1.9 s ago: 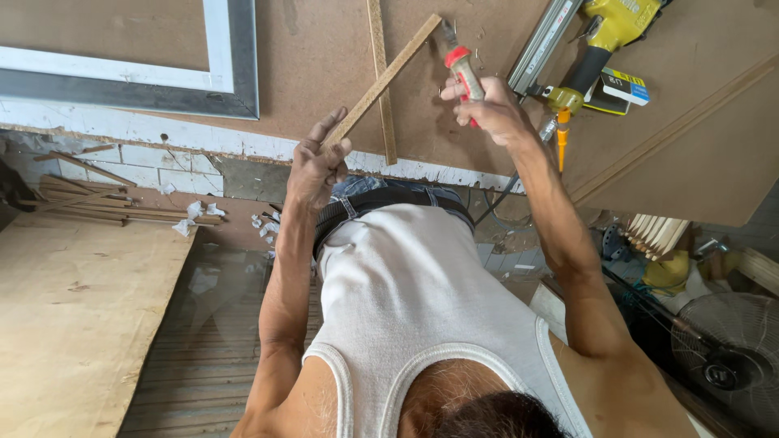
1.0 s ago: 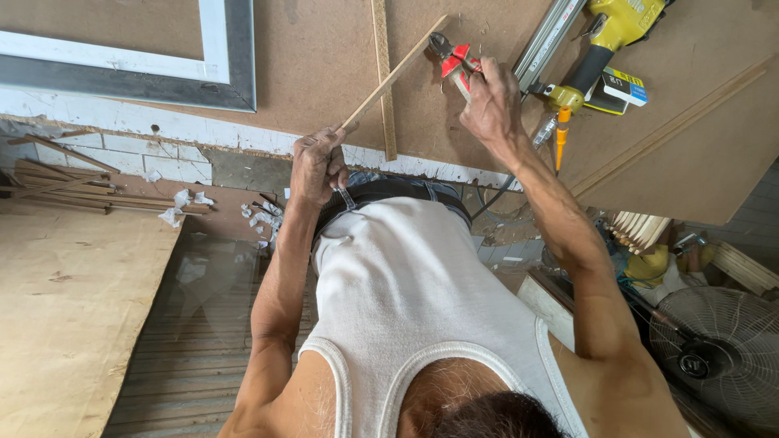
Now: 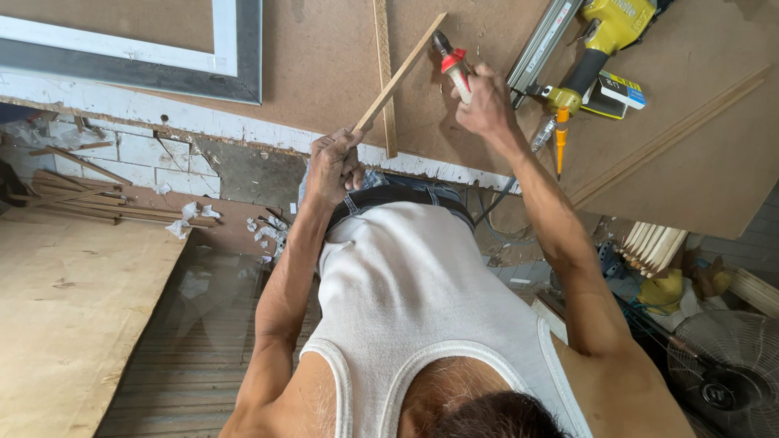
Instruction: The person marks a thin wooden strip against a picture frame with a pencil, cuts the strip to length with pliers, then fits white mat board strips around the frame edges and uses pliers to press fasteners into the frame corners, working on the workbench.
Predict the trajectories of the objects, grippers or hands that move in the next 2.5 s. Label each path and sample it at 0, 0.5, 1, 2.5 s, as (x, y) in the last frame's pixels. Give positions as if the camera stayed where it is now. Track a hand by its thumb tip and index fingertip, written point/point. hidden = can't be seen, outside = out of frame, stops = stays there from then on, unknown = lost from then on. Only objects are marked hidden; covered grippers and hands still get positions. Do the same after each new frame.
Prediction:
thin wooden strip: (397, 77) (404, 77) (401, 81) (429, 35)
red-handled pliers: (456, 68) (462, 72) (460, 65) (451, 48)
left hand: (356, 130)/(367, 132) (362, 130)/(377, 130) (359, 132)/(378, 136) (403, 109)/(391, 67)

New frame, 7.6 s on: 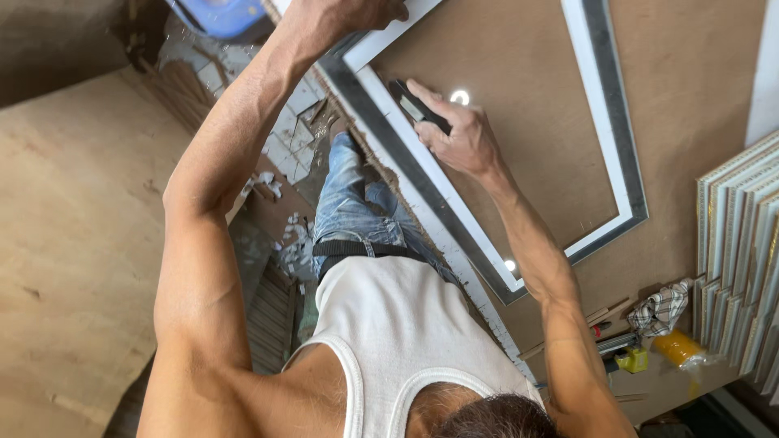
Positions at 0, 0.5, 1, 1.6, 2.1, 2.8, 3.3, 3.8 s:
black utility knife: (417, 109) (383, 98) (575, 210) (596, 296) stops
white mat board border: hidden hidden hidden (432, 191) (422, 180) (467, 196) (477, 232) (495, 228)
right hand: (423, 120)/(418, 73) (402, 113)/(385, 72) (559, 208)/(583, 185) (485, 267)/(507, 249) (476, 264)/(489, 255) (527, 317)/(528, 304) (566, 363)/(561, 348) (597, 383)/(600, 368)

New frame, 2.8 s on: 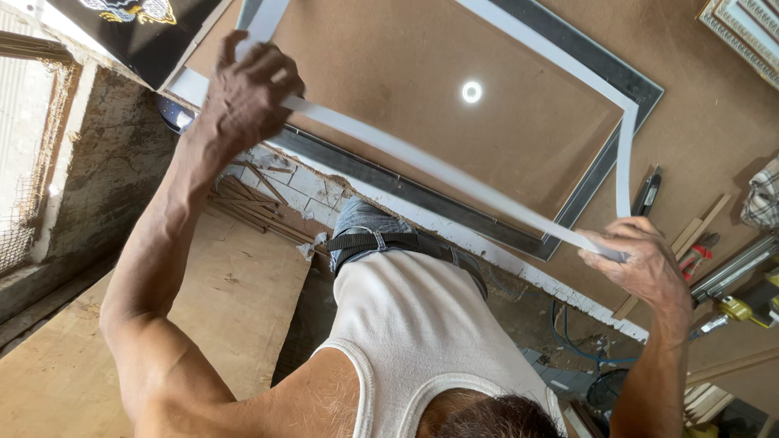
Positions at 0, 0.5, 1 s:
white mat board border: (432, 168) (460, 196) (460, 183)
left hand: (296, 104)/(304, 97) (315, 111)/(314, 56) (294, 6)/outside
right hand: (583, 263)/(574, 249) (657, 298)/(644, 283) (698, 306)/(693, 287)

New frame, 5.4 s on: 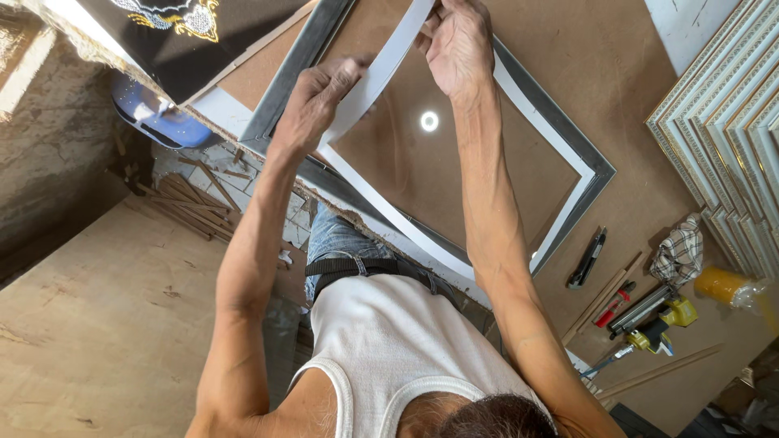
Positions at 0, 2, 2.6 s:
left hand: (365, 73)/(375, 62) (285, 124)/(260, 101) (233, 102)/(221, 95)
right hand: outside (500, 196)/(509, 178) (492, 278)/(507, 272)

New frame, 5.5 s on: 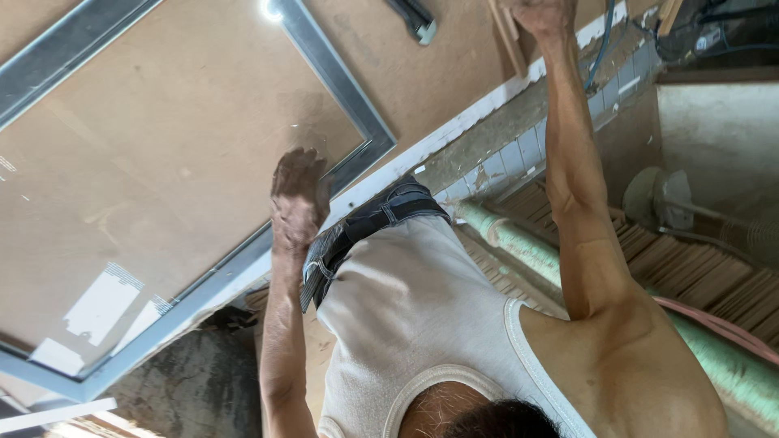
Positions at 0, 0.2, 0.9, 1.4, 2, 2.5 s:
left hand: (329, 176)/(320, 161) (354, 178)/(337, 157) (380, 102)/(339, 72) (355, 43)/outside (215, 26)/outside (236, 21)/outside
right hand: (497, 3)/outside outside outside outside outside outside

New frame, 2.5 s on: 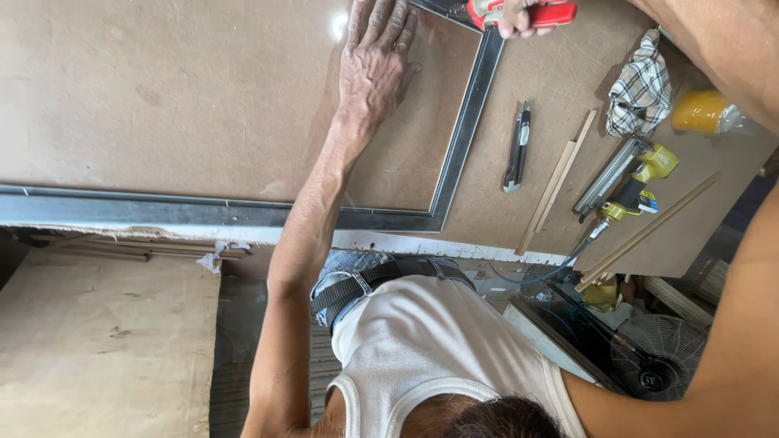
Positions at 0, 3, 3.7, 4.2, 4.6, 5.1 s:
red-handled pliers: (505, 12) (533, 114) (507, 213) (289, 232) (300, 239) (287, 250)
right hand: (487, 46)/(481, 46) (529, 135)/(529, 131) (494, 234)/(487, 222) (307, 264)/(310, 247) (309, 273)/(318, 265) (288, 284)/(285, 274)

